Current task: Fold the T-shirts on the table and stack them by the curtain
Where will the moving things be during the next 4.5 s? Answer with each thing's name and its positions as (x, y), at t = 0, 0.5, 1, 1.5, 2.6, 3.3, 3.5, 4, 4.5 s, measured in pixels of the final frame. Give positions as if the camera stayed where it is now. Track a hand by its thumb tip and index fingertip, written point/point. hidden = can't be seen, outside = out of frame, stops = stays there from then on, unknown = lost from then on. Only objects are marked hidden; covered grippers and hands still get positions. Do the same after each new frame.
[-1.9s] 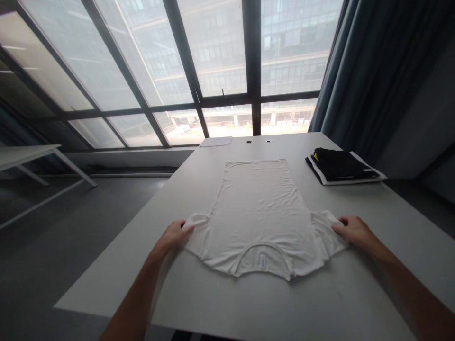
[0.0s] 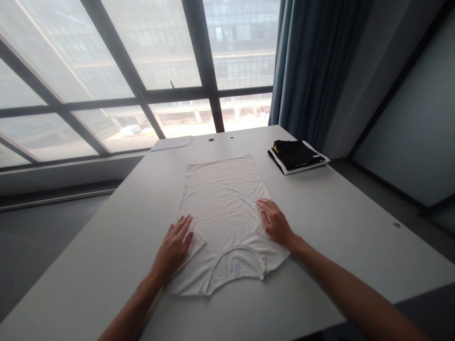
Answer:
left hand: (193, 235)/(194, 218) (198, 237)/(197, 221) (263, 255)/(271, 234) (261, 236)/(263, 234) (265, 245)/(276, 236) (242, 228)/(243, 228) (249, 229)/(250, 228) (198, 226)/(203, 219) (194, 240)/(189, 225)
right hand: (260, 216)/(252, 207) (247, 233)/(243, 216) (271, 211)/(264, 202) (271, 208)/(266, 199) (269, 207)/(264, 196) (259, 219)/(256, 207) (259, 220)/(256, 208) (262, 218)/(257, 204) (262, 226)/(259, 211)

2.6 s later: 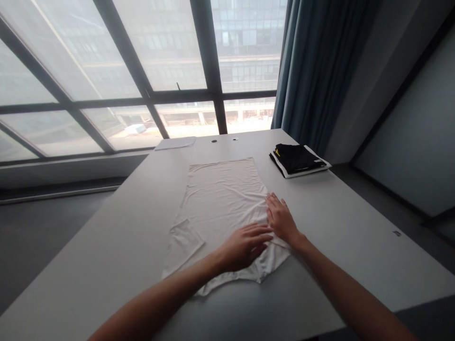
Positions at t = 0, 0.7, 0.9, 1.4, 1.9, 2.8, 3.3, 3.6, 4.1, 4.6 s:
white T-shirt: (226, 218) (225, 216) (225, 215) (227, 219) (228, 222) (227, 223) (224, 203) (224, 195) stops
left hand: (263, 246)/(274, 238) (241, 229)/(242, 229) (248, 230)/(249, 230) (198, 225)/(203, 219) (193, 239)/(189, 224) (170, 292)/(176, 292) (169, 225)/(172, 229) (188, 195)/(187, 201) (190, 194)/(190, 195) (191, 196)/(193, 189)
right hand: (268, 209)/(265, 198) (259, 221)/(256, 209) (258, 222)/(255, 209) (261, 220)/(257, 206) (261, 227)/(258, 213) (286, 264)/(283, 266) (271, 207)/(271, 210) (253, 185)/(256, 187) (258, 184)/(255, 184) (256, 183)/(253, 179)

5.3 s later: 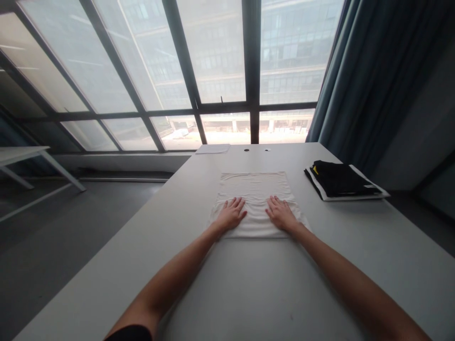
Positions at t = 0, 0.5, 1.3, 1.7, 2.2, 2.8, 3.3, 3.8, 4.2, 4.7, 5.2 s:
white T-shirt: (255, 208) (255, 210) (256, 218) (258, 239) (255, 211) (254, 210) (255, 226) (256, 228) (254, 224) stops
left hand: (246, 211)/(245, 201) (225, 232)/(227, 217) (198, 254)/(206, 252) (183, 261)/(189, 259) (212, 193)/(214, 195) (228, 193)/(229, 188) (245, 220)/(246, 208) (213, 208)/(213, 208) (214, 205)/(215, 200) (252, 216)/(250, 204) (225, 206)/(222, 197)
right hand: (268, 210)/(267, 200) (285, 228)/(282, 215) (320, 251)/(314, 251) (338, 256)/(332, 256) (292, 188)/(290, 189) (280, 190)/(278, 187) (267, 214)/(267, 204) (292, 203)/(292, 202) (289, 200)/(289, 196) (271, 209)/(272, 200) (282, 207)/(282, 198)

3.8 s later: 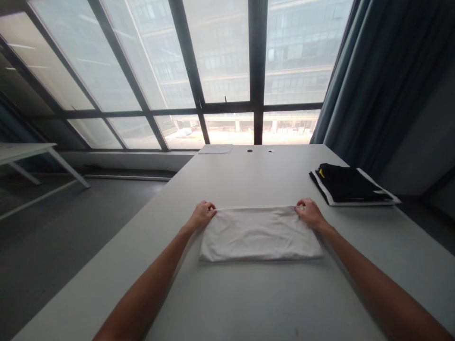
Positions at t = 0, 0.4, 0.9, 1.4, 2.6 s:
left hand: (215, 211)/(214, 211) (216, 208)/(217, 202) (255, 220)/(253, 208) (227, 209)/(224, 200) (288, 237)/(283, 219)
right hand: (297, 208)/(297, 207) (294, 205)/(294, 200) (275, 214)/(276, 204) (286, 213)/(286, 202) (301, 226)/(305, 226)

